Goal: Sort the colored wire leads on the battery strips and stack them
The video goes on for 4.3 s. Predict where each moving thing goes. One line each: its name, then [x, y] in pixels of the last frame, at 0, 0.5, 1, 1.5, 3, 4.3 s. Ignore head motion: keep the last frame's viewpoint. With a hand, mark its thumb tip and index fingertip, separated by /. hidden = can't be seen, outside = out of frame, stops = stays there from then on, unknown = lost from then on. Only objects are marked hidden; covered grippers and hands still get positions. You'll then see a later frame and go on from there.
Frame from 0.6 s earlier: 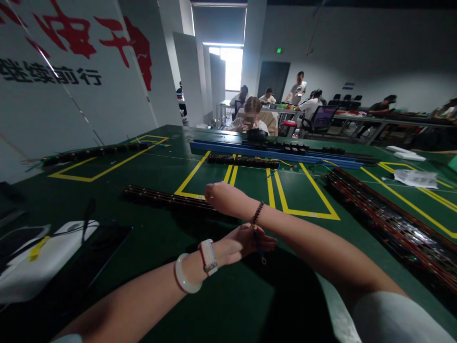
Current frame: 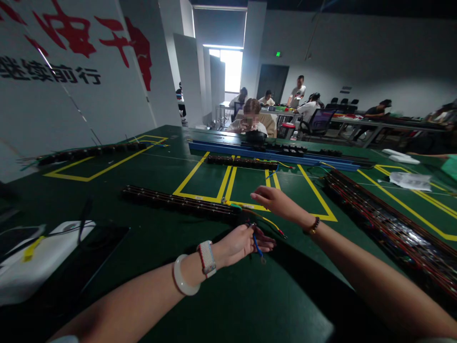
left hand: [256, 225]/[262, 232] [254, 223]/[257, 233] [259, 229]/[251, 240] [258, 233]/[261, 241] [258, 225]/[261, 233] [257, 222]/[259, 232]
right hand: [250, 197]/[253, 200] [260, 218]/[260, 221] [261, 217]/[262, 220] [254, 222]/[243, 205] [258, 241]/[250, 226] [280, 214]/[281, 214]

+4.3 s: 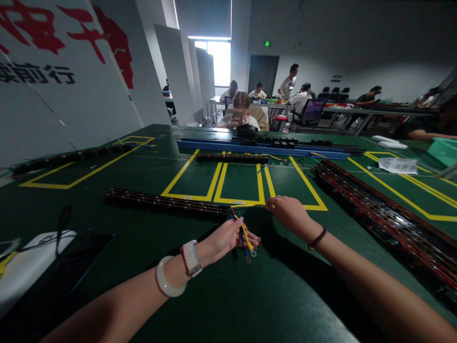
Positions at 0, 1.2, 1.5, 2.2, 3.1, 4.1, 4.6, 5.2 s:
black battery strip with colored wire leads: [171, 204] [172, 203] [169, 205] [167, 205] [172, 205] [160, 208] [176, 207] [226, 165]
left hand: [245, 218]/[248, 228] [243, 222]/[251, 228] [247, 225]/[252, 228] [248, 223]/[251, 228] [245, 227]/[235, 241] [257, 285]/[256, 288] [259, 290]/[250, 285] [260, 285]/[248, 279]
right hand: [270, 208]/[271, 208] [252, 235]/[245, 236] [244, 214]/[239, 213] [207, 196]/[208, 196] [251, 213]/[249, 216] [192, 231]/[183, 217] [227, 209]/[233, 198] [259, 166]/[264, 160]

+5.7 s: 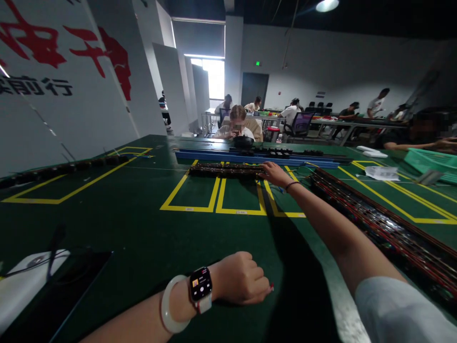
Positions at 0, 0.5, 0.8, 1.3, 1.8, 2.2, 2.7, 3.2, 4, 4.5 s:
black battery strip with colored wire leads: hidden hidden [403, 225] [397, 227] [399, 226] [409, 200] [287, 214] [185, 209] [175, 213] [162, 213]
left hand: [270, 293]/[257, 288] [269, 292]/[259, 288] [269, 291]/[259, 289] [270, 293]/[258, 289] [270, 293]/[258, 288] [270, 293]/[258, 288] [270, 300]/[258, 294] [270, 316]/[265, 309] [274, 307]/[262, 298] [273, 283]/[259, 293]
right hand: [261, 175]/[261, 167] [378, 206]/[387, 210] [379, 219]/[392, 229] [373, 220]/[392, 222] [382, 216]/[391, 208] [390, 187]/[388, 174] [260, 207]/[252, 202] [170, 207]/[171, 208] [282, 229]/[287, 225] [259, 227]/[265, 231]

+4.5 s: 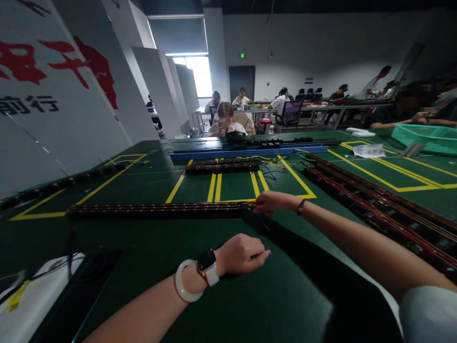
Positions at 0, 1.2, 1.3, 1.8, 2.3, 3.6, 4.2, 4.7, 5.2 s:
left hand: [267, 255]/[257, 265] [248, 216]/[251, 222] [247, 215]/[252, 221] [248, 222]/[252, 222] [250, 220]/[253, 220] [251, 219]/[255, 219] [249, 220]/[251, 224] [249, 220]/[252, 223] [246, 221]/[253, 224]
right hand: [254, 213]/[260, 215] [247, 219]/[254, 229] [247, 220]/[255, 229] [253, 224]/[252, 226] [253, 232]/[246, 222] [251, 215]/[257, 219] [235, 191]/[243, 194] [247, 199]/[262, 211] [254, 217]/[265, 226]

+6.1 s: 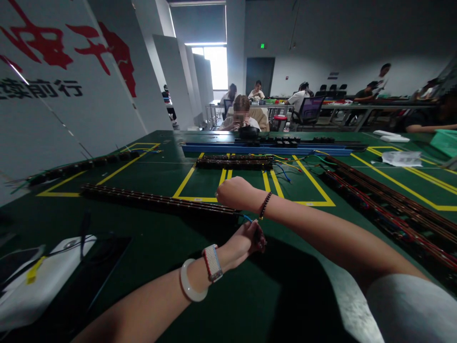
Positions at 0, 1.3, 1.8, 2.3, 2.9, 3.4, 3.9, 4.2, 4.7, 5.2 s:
left hand: [259, 219]/[260, 230] [257, 226]/[252, 241] [254, 225]/[259, 221] [241, 212]/[262, 216] [254, 215]/[267, 220] [258, 226]/[266, 223] [257, 224]/[261, 224] [256, 222]/[264, 220] [260, 219]/[270, 222] [259, 220]/[266, 222]
right hand: [219, 196]/[225, 200] [273, 200]/[278, 213] [266, 200]/[258, 195] [260, 213]/[262, 219] [261, 214]/[260, 217] [258, 222]/[254, 219] [261, 236]/[253, 227] [263, 227]/[254, 222] [263, 239]/[252, 230] [260, 239]/[268, 238]

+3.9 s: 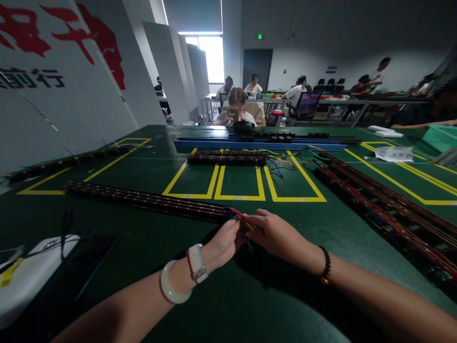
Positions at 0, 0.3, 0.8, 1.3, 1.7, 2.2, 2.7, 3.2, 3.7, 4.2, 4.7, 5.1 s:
right hand: [250, 233]/[242, 224] [252, 224]/[243, 219] [252, 236]/[241, 226] [248, 236]/[257, 234] [251, 240]/[245, 234] [250, 239]/[246, 234] [252, 236]/[254, 232] [258, 217]/[266, 227] [243, 188]/[249, 194] [255, 191]/[264, 201] [252, 222]/[259, 226] [218, 190]/[231, 197]

